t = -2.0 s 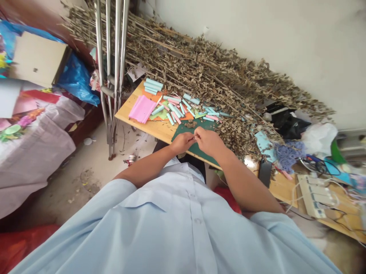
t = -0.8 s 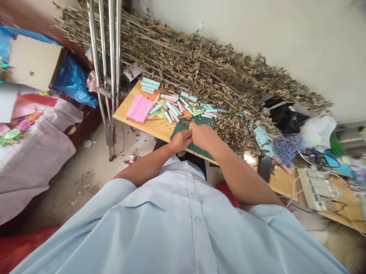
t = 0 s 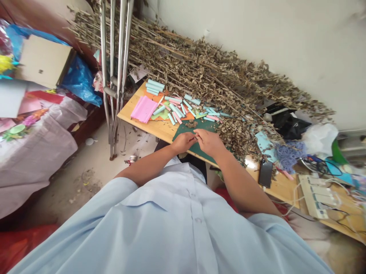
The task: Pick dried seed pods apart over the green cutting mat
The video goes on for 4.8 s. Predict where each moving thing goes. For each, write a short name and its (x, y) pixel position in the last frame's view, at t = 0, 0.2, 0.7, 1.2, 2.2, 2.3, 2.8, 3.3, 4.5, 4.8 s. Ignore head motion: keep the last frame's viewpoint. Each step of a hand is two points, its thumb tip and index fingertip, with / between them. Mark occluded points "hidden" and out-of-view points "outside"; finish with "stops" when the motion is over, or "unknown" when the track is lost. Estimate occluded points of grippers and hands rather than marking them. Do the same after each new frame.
left hand: (197, 139)/(195, 142) (197, 139)/(195, 143) (196, 139)/(197, 142) (196, 140)/(197, 140) (198, 140)/(195, 141) (197, 140)/(196, 141) (196, 140)/(196, 141) (198, 140)/(196, 141) (197, 129)/(194, 129) (201, 132)/(199, 134)
right hand: (199, 137)/(194, 132) (199, 138)/(194, 133) (197, 144)/(191, 137) (200, 139)/(200, 134) (199, 136)/(199, 134) (199, 138)/(200, 135) (199, 140)/(197, 137) (202, 140)/(197, 138) (201, 146)/(202, 138) (200, 148)/(200, 140)

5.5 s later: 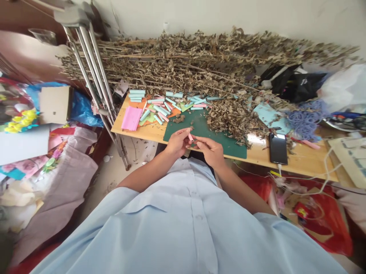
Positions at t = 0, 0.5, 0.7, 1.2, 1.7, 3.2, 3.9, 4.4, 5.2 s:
pink paper tube: (190, 137) (201, 140) (201, 142) (210, 143) (206, 146) (189, 147) (188, 142) (188, 145) (190, 148)
left hand: (192, 129)/(192, 130) (204, 131)/(201, 133) (203, 132)/(200, 132) (212, 142)/(208, 134) (207, 143)/(209, 144) (194, 150)/(193, 148) (189, 142)/(190, 141) (188, 146)/(190, 143) (192, 150)/(194, 146)
right hand: (197, 143)/(194, 138) (204, 145)/(202, 141) (204, 147)/(202, 142) (213, 148)/(210, 144) (213, 150)/(210, 146) (196, 151)/(196, 149) (203, 139)/(204, 133) (194, 149)/(193, 147) (194, 152)/(194, 149)

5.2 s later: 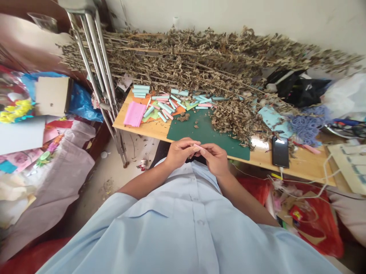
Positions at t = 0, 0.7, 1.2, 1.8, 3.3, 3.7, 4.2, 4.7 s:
left hand: (199, 149)/(200, 145) (196, 147)/(202, 146) (194, 143)/(200, 145) (200, 151)/(199, 147) (202, 150)/(200, 151) (203, 149)/(200, 152) (204, 147)/(202, 151) (204, 147)/(204, 152)
right hand: (201, 151)/(200, 148) (202, 152)/(200, 149) (201, 150)/(201, 148) (200, 151)/(202, 148) (203, 149)/(202, 145) (202, 153)/(206, 138) (195, 161)/(208, 138) (197, 160)/(206, 138)

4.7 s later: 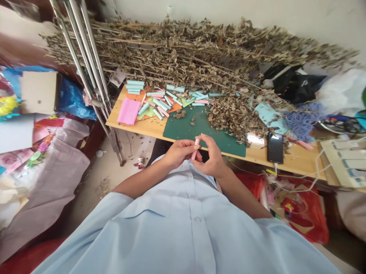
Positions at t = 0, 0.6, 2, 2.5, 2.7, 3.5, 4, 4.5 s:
pink paper tube: (196, 148) (195, 148) (192, 146) (156, 115) (150, 109) (133, 93) (130, 91) (130, 91)
left hand: (200, 146)/(200, 150) (199, 146)/(198, 148) (198, 147)/(198, 149) (166, 122)/(165, 125) (137, 100)/(137, 105) (129, 94)/(131, 91) (156, 118)/(157, 120) (180, 128)/(181, 129)
right hand: (193, 158)/(202, 136) (191, 160)/(204, 135) (190, 158)/(201, 135) (196, 142)/(205, 128) (196, 140)/(204, 129) (196, 140)/(200, 130) (196, 141)/(199, 132) (199, 138)/(199, 133)

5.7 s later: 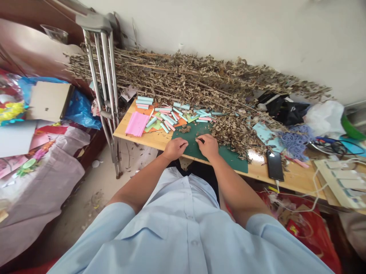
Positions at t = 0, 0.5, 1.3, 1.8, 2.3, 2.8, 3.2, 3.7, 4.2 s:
left hand: (187, 144)/(188, 145) (187, 144)/(188, 145) (199, 140)/(197, 139) (198, 140)/(195, 139) (197, 141)/(196, 141) (198, 141)/(196, 141) (195, 140)/(196, 138) (198, 140)/(195, 137) (195, 138)/(195, 136)

